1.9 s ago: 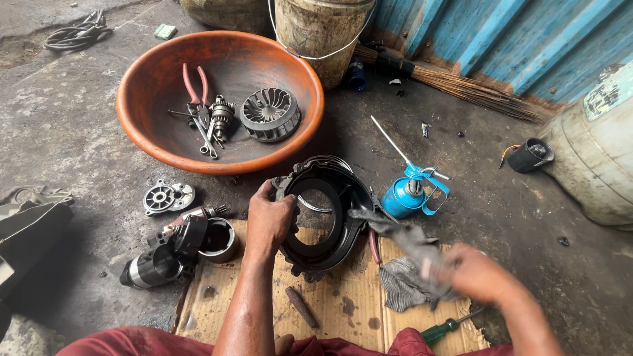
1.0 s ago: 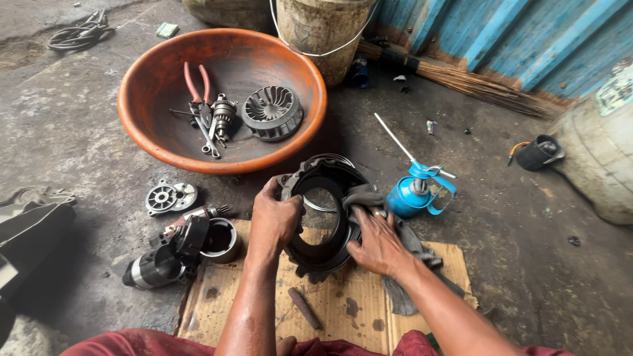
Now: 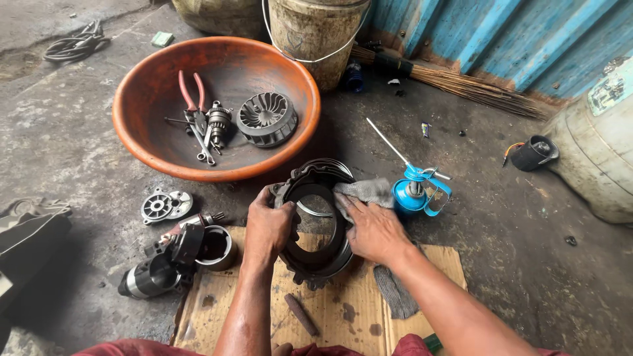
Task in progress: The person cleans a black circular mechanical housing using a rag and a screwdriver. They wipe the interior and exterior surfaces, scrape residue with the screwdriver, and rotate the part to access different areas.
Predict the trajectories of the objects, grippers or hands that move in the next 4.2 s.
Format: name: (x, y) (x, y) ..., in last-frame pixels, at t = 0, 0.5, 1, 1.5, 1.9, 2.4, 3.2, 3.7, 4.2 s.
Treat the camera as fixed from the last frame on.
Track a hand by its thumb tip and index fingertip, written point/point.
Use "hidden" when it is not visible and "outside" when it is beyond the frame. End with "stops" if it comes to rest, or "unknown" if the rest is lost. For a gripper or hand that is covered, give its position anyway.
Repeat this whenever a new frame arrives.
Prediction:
grey rag: (381, 222) (341, 251) (372, 244) (359, 242) (389, 240) (355, 252) (361, 253) (361, 256) (359, 263)
left hand: (294, 202)/(292, 190) (294, 204)/(292, 187) (293, 203)/(294, 188) (294, 206)/(290, 188) (290, 205)/(288, 192) (293, 203)/(291, 185) (299, 215)/(294, 189) (303, 215)/(298, 193) (309, 214)/(303, 190)
right hand: (360, 234)/(345, 196) (340, 203)/(335, 179) (400, 199)/(394, 184) (345, 209)/(344, 191) (419, 199)/(408, 187) (338, 282)/(328, 261) (376, 250)/(359, 216) (359, 263)/(355, 228) (375, 253)/(367, 229)

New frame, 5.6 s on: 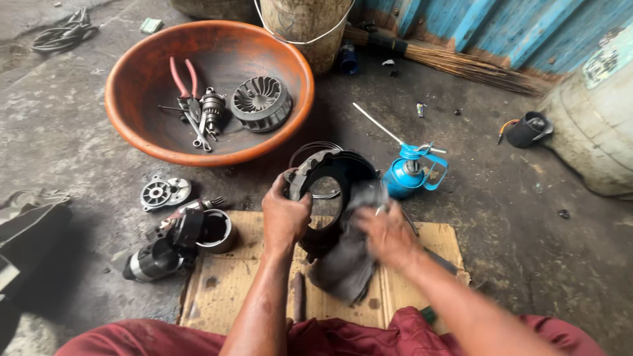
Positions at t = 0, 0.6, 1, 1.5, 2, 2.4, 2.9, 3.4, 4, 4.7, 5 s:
black circular housing: (331, 201) (328, 204) (332, 202) (332, 202) (333, 204) (334, 203) (325, 230) stops
grey rag: (350, 247) (342, 263) (319, 274) (329, 272) (325, 285) (327, 282) (421, 273) (432, 242) (385, 234) (364, 214) (366, 238)
left hand: (306, 193)/(297, 173) (306, 196)/(297, 175) (308, 197)/(297, 176) (306, 198)/(296, 176) (308, 200)/(295, 179) (312, 197)/(297, 173) (300, 194)/(301, 198) (300, 193)/(303, 199) (302, 196)/(304, 196) (295, 196)/(299, 195) (293, 198)/(298, 198)
right hand: (369, 233)/(353, 219) (361, 238)/(350, 225) (343, 261)/(330, 246) (348, 256)/(338, 237) (334, 273)/(323, 253) (342, 269)/(332, 255) (469, 252)/(450, 245) (466, 206)/(458, 211) (381, 280)/(371, 232) (368, 242)/(354, 204) (383, 259)/(387, 252)

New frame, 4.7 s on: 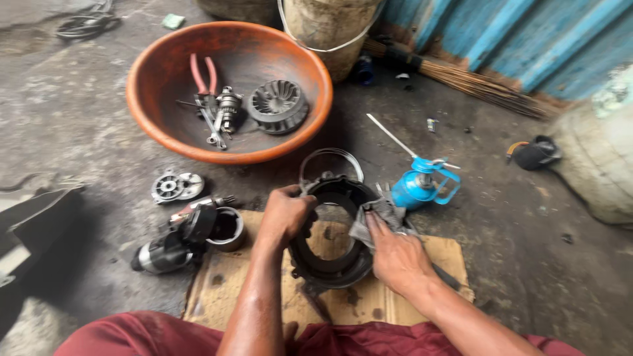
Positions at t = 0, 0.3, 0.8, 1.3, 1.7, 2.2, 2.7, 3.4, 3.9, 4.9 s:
black circular housing: (333, 232) (337, 234) (340, 233) (345, 234) (346, 233) (345, 235) (345, 236) (344, 235) (347, 236) (349, 236)
grey rag: (378, 221) (379, 245) (385, 295) stops
green-handled screwdriver: (460, 318) (460, 318) (460, 318) (465, 312) (438, 222) (429, 223) (437, 223) (451, 265) (491, 214) (449, 220)
left hand: (312, 197)/(315, 196) (310, 199)/(314, 200) (309, 197)/(311, 200) (317, 198)/(318, 200) (322, 197)/(323, 194) (328, 199)/(325, 195) (326, 201)/(329, 197) (321, 198)/(323, 195) (328, 200)/(327, 194) (331, 202)/(328, 190)
right hand: (379, 248)/(366, 210) (392, 267)/(395, 260) (433, 278)/(440, 266) (473, 318)/(458, 303) (420, 235)/(429, 223) (419, 233)/(423, 229) (427, 231)/(428, 228) (443, 257)/(437, 260) (469, 225)/(478, 220) (417, 224)/(424, 217)

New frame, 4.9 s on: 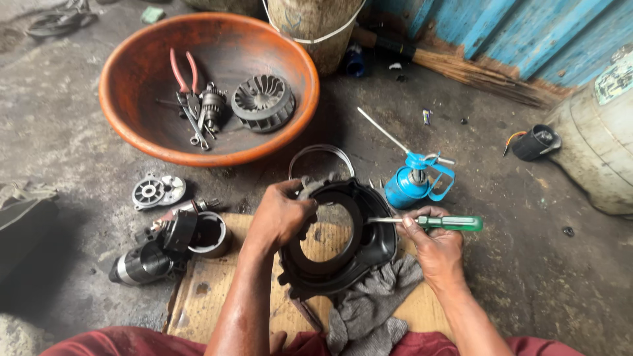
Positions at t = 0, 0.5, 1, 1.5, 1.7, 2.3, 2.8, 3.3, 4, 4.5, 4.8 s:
green-handled screwdriver: (433, 222) (431, 218) (445, 244) (446, 204) (423, 202) (405, 189) (415, 188) (406, 210) (448, 260) (502, 237) (465, 201)
left hand: (314, 201)/(311, 187) (313, 206)/(318, 197) (308, 195)/(312, 188) (312, 192)/(312, 187) (311, 191)/(309, 187) (313, 193)/(313, 187) (313, 194)/(315, 188) (308, 191)/(310, 191) stops
right hand: (408, 218)/(415, 211) (409, 217)/(418, 212) (429, 249)/(436, 250) (416, 215)/(421, 199) (384, 196)/(392, 194) (371, 187)/(378, 186) (383, 183)/(391, 182) (390, 204)/(391, 204) (427, 275)/(434, 265) (480, 243)/(486, 234) (447, 198)/(445, 195)

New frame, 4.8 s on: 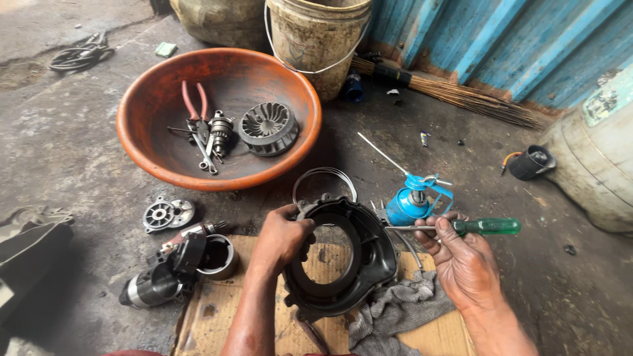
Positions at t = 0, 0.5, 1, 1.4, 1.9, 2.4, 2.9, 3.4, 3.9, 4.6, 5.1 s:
green-handled screwdriver: (462, 226) (498, 264) (386, 231) (403, 199) (395, 212) (405, 226) (452, 283) (479, 258) (488, 258) (457, 248) (399, 291)
right hand: (445, 223)/(443, 221) (466, 255)/(465, 256) (359, 222)/(363, 217) (369, 201)/(378, 201) (358, 205)/(363, 206) (397, 221)/(395, 221) (430, 291)/(438, 288) (464, 263)/(463, 262) (462, 262)/(461, 259) (440, 273)/(444, 271) (441, 298)/(424, 276)

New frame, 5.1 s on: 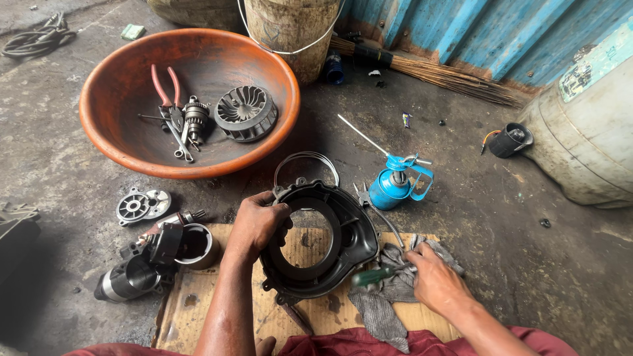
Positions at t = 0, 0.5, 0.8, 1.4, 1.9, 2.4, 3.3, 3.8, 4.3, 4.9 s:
black circular housing: (316, 241) (316, 240) (318, 242) (316, 241) (309, 240) (305, 241) (304, 244) (303, 240) (316, 241) (314, 242)
green-handled screwdriver: (384, 274) (383, 261) (378, 262) (453, 254) (367, 205) (362, 200) (366, 208) (371, 221) (453, 254) (422, 278)
left hand: (286, 208)/(289, 211) (286, 208)/(290, 210) (287, 210)/(290, 211) (292, 200)/(289, 199) (270, 187)/(284, 200) (275, 183)/(288, 202) (275, 189)/(288, 199) (269, 185)/(281, 205) stops
right hand: (424, 278)/(407, 258) (421, 268)/(423, 244) (409, 278)/(396, 256) (418, 245)/(414, 240) (338, 199)/(343, 199) (332, 197)/(340, 200) (331, 198)/(331, 195) (352, 211)/(348, 210) (428, 265)/(428, 260) (408, 268)/(401, 267)

